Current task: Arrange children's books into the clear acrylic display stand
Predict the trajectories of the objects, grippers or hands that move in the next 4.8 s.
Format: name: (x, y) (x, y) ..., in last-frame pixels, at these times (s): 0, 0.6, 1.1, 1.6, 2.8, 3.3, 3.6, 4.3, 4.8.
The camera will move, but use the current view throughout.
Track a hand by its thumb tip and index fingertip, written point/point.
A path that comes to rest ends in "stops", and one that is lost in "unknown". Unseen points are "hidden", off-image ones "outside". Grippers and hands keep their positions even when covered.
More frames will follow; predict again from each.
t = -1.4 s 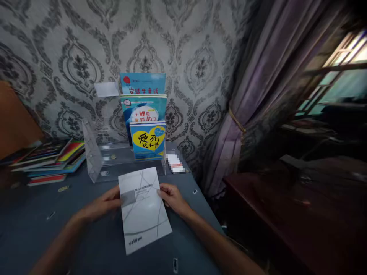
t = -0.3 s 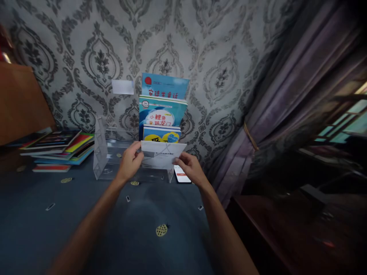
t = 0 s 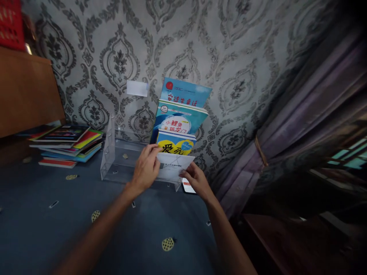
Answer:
white booklet with grey lines: (171, 167) (171, 165) (169, 166) (178, 161) (193, 165) (192, 166) (190, 167) (193, 167) (194, 167)
blue book with yellow heart: (175, 147) (175, 147) (175, 147) (175, 147) (170, 151) (169, 152) (171, 152) (174, 152) (175, 153)
left hand: (155, 158)/(164, 149) (155, 159)/(161, 147) (152, 158)/(155, 147) (140, 155)/(149, 155) (151, 156)/(157, 143) (155, 143)/(158, 137) (157, 144)/(158, 142) (156, 143)/(163, 131) (158, 142)/(164, 131)
right hand: (179, 170)/(179, 161) (176, 171)/(179, 166) (175, 172)/(177, 170) (186, 168)/(188, 166) (193, 168)/(197, 165) (196, 166)/(198, 165) (198, 165)/(199, 165) (202, 164)/(203, 164) (205, 164)/(205, 164)

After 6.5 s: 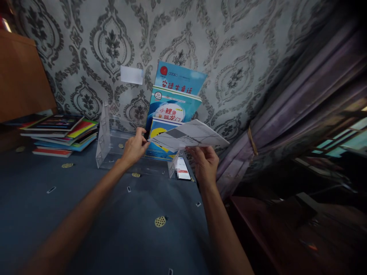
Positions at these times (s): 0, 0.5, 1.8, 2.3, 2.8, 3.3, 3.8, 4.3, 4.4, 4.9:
white booklet with grey lines: (188, 137) (186, 140) (190, 142) (199, 139) (199, 137) (199, 137) (199, 136) (205, 135) (209, 135) (206, 134)
left hand: (148, 143)/(147, 133) (145, 149)/(149, 145) (144, 145)/(150, 137) (144, 145)/(150, 135) (135, 139)/(140, 133) (141, 144)/(147, 133) (152, 139)/(152, 132) (156, 131)/(156, 127) (155, 131)/(155, 127) (135, 138)/(138, 135)
right hand: (195, 146)/(196, 145) (192, 147)/(192, 146) (192, 145)/(196, 144) (199, 145)/(202, 145) (199, 146)/(203, 146) (199, 146)/(204, 147) (201, 145)/(205, 146) (206, 145)/(210, 145) (205, 145)/(210, 145) (201, 145)/(205, 144)

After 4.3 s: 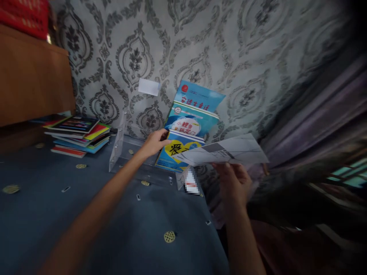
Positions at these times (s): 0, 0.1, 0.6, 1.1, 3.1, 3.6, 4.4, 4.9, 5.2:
white booklet with grey lines: (224, 152) (228, 152) (225, 151) (223, 150) (221, 150) (223, 150) (218, 149) (171, 166) (150, 153)
left hand: (172, 142)/(171, 139) (171, 142)/(171, 138) (152, 147)/(155, 144) (90, 133)/(85, 125) (72, 135)/(76, 130) (74, 130)/(75, 128) (118, 131)/(120, 130) (163, 169)/(155, 175) (147, 157)/(140, 158)
right hand: (225, 163)/(227, 162) (225, 162)/(227, 162) (220, 162)/(223, 161) (216, 160)/(219, 160) (213, 159)/(216, 160) (213, 160)/(217, 161) (221, 160)/(221, 161) (190, 168)/(183, 167) (206, 152)/(202, 145)

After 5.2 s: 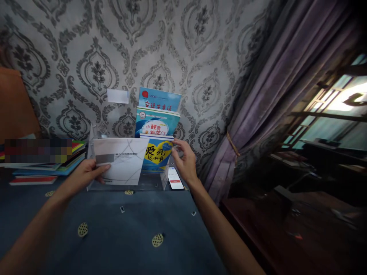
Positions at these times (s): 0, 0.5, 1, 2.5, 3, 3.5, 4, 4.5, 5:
white booklet with grey lines: (120, 161) (107, 128) (113, 122) (129, 143) (134, 141) (139, 139) (137, 142) (135, 139) (133, 131)
left hand: (116, 167)/(112, 169) (99, 139)/(104, 136) (102, 137)/(107, 129) (116, 147)/(120, 143) unknown
right hand: (172, 149)/(169, 143) (150, 143)/(150, 135) (146, 145)/(152, 140) (148, 146)/(153, 141) stops

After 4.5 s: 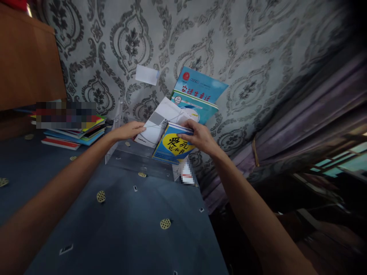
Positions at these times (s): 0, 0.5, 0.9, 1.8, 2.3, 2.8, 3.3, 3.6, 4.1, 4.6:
white booklet with grey lines: (161, 125) (162, 116) (151, 131) (155, 134) (160, 128) (161, 132) (157, 132) (158, 131) (159, 127) (162, 124)
left hand: (147, 131)/(145, 135) (142, 127)/(147, 123) (138, 137)/(142, 135) (156, 132)/(154, 134) (151, 133)/(149, 136) (153, 138)/(152, 140) (151, 137)/(150, 137) (153, 138)/(153, 140) (155, 138)/(154, 140) (157, 140)/(156, 142)
right hand: (178, 135)/(181, 131) (177, 135)/(182, 131) (177, 135)/(181, 130) (178, 134)/(181, 131) (179, 134)/(180, 129) (180, 135)/(180, 128) (196, 135)/(201, 128) (195, 138)/(198, 132) (202, 143)/(197, 138) (204, 144)/(197, 138)

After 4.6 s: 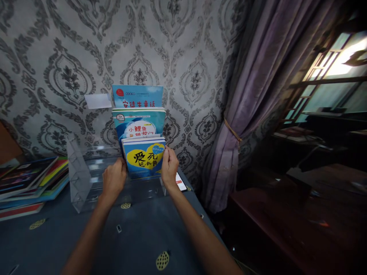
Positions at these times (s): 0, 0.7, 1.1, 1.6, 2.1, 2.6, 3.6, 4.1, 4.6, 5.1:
left hand: (123, 163)/(126, 165) (123, 165)/(128, 166) (124, 166)/(128, 165) (124, 165)/(128, 157) (121, 158)/(125, 135) (122, 157)/(126, 136) (127, 162)/(129, 153) (128, 159)/(125, 137) (129, 159)/(125, 138) (132, 166)/(130, 163)
right hand: (167, 150)/(160, 145) (166, 150)/(159, 148) (166, 149)/(159, 146) (163, 147)/(160, 139) (161, 147)/(160, 138) stops

